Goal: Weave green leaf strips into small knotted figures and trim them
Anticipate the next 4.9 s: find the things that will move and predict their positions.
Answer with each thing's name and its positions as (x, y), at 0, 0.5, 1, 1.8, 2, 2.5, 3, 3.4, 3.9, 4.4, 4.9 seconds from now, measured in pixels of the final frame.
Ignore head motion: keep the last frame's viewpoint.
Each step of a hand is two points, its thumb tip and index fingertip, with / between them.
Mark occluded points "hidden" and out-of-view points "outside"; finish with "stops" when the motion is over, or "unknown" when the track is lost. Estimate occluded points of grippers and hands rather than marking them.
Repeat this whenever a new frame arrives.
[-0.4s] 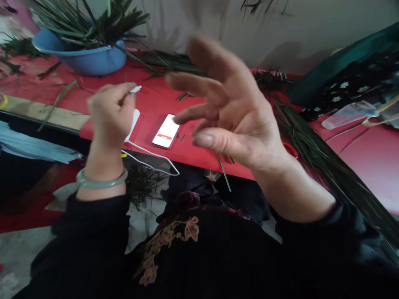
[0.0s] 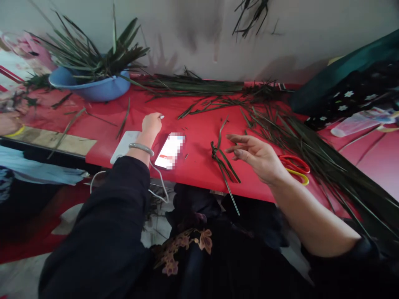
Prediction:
knotted green leaf figure: (216, 153) (216, 153) (216, 153) (224, 157) (231, 161) (254, 176) (250, 184) (225, 175) (214, 169) stops
left hand: (159, 119)/(161, 117) (157, 130)/(157, 121) (144, 144)/(140, 130) (224, 158)/(222, 156) (234, 164)/(232, 160) (250, 181)/(244, 176) (252, 190)/(249, 191) (227, 177)/(230, 183) (215, 170)/(225, 177) (215, 169)/(224, 178) (219, 173)/(224, 179)
right hand: (233, 151)/(229, 139) (230, 150)/(226, 143) (229, 153)/(226, 147) (227, 161)/(227, 161) (234, 166)/(235, 168) (257, 166)/(253, 169) (241, 170)/(243, 169) (221, 161)/(223, 161) (211, 158)/(211, 160) stops

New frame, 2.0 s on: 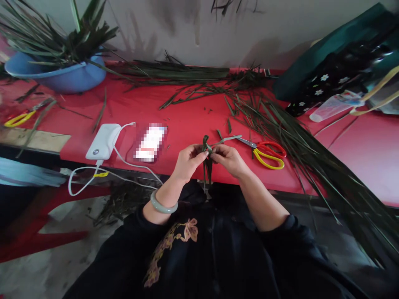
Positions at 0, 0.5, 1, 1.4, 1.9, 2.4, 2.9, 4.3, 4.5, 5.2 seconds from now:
knotted green leaf figure: (206, 149) (224, 162) (222, 170) (201, 164) (191, 158) (191, 157) (191, 158) (202, 157) (207, 157) (214, 172)
left hand: (209, 152)/(208, 149) (219, 167)/(217, 163) (223, 175)/(223, 177) (202, 165)/(207, 171) (192, 159)/(202, 165) (192, 158)/(202, 167) (196, 162)/(202, 167) (206, 153)/(208, 154) (208, 151)/(208, 153) (216, 159)/(213, 165)
right hand: (210, 154)/(212, 156) (227, 152)/(226, 156) (215, 158)/(218, 156) (198, 150)/(201, 150) (189, 148)/(190, 150) (192, 151)/(187, 151) (190, 149)/(188, 149) (216, 153)/(214, 152) (229, 153)/(225, 151) (247, 155)/(245, 155)

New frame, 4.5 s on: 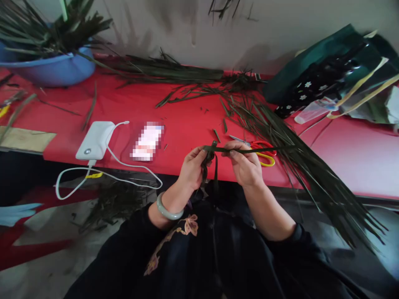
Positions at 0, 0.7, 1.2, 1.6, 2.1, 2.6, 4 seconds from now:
knotted green leaf figure: (209, 154) (215, 168) (215, 170) (214, 161) (218, 164) (215, 165) (193, 185)
left hand: (209, 149)/(208, 151) (218, 156)/(214, 163) unknown
right hand: (230, 151)/(226, 149) (247, 152)/(244, 153) (219, 168)/(209, 152) (229, 168)/(221, 158) (224, 160)/(216, 158) (220, 162)/(214, 158) (185, 154)/(176, 149)

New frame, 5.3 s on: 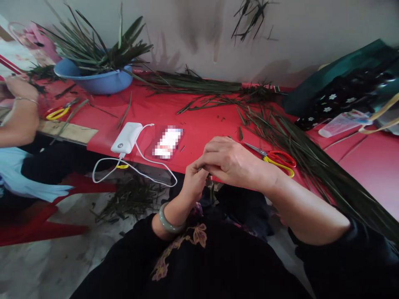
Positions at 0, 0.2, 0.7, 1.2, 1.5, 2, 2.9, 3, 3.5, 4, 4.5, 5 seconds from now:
knotted green leaf figure: (208, 173) (204, 173) (205, 172) (204, 155) (209, 156) (213, 161) (218, 166) (219, 166) (224, 171) (225, 175) stops
left hand: (211, 166)/(211, 169) (208, 165)/(209, 164) (205, 163)/(208, 159) (207, 159)/(203, 154) (211, 160)/(207, 156) (212, 162)/(212, 158) (217, 166)/(218, 164) (218, 166)/(218, 166) (219, 170)/(220, 167) (222, 174)/(223, 171) (222, 177)/(224, 171) (220, 179)/(221, 170)
right hand: (203, 164)/(197, 168) (205, 168)/(198, 170) (205, 167)/(196, 169) (207, 170)/(198, 170) (212, 172)/(199, 165) (219, 176)/(209, 175) (222, 172)/(223, 170) (224, 169)/(225, 167) (226, 177)/(224, 166) (234, 176)/(231, 169) (232, 179)/(229, 172) (233, 179)/(228, 172)

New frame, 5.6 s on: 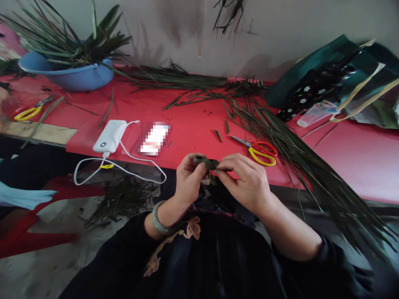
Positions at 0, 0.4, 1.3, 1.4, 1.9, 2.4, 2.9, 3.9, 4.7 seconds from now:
knotted green leaf figure: (208, 164) (210, 164) (216, 169) (216, 168) (216, 165) (216, 167) (217, 167) (211, 161) (211, 164)
left hand: (207, 162)/(203, 158) (215, 170)/(210, 160) (221, 171)/(220, 172) (221, 171)/(220, 170) (212, 166)/(213, 165) (212, 170)/(214, 164) (211, 168)/(211, 158) (214, 166)/(203, 156) (215, 169)/(208, 161)
right hand: (218, 168)/(216, 169) (220, 171)/(218, 172) (223, 165)/(218, 166) (225, 160)/(221, 162) (232, 151)/(229, 147) (247, 151)/(229, 154) (220, 165)/(217, 165) (228, 163)/(225, 162) (221, 163)/(215, 158)

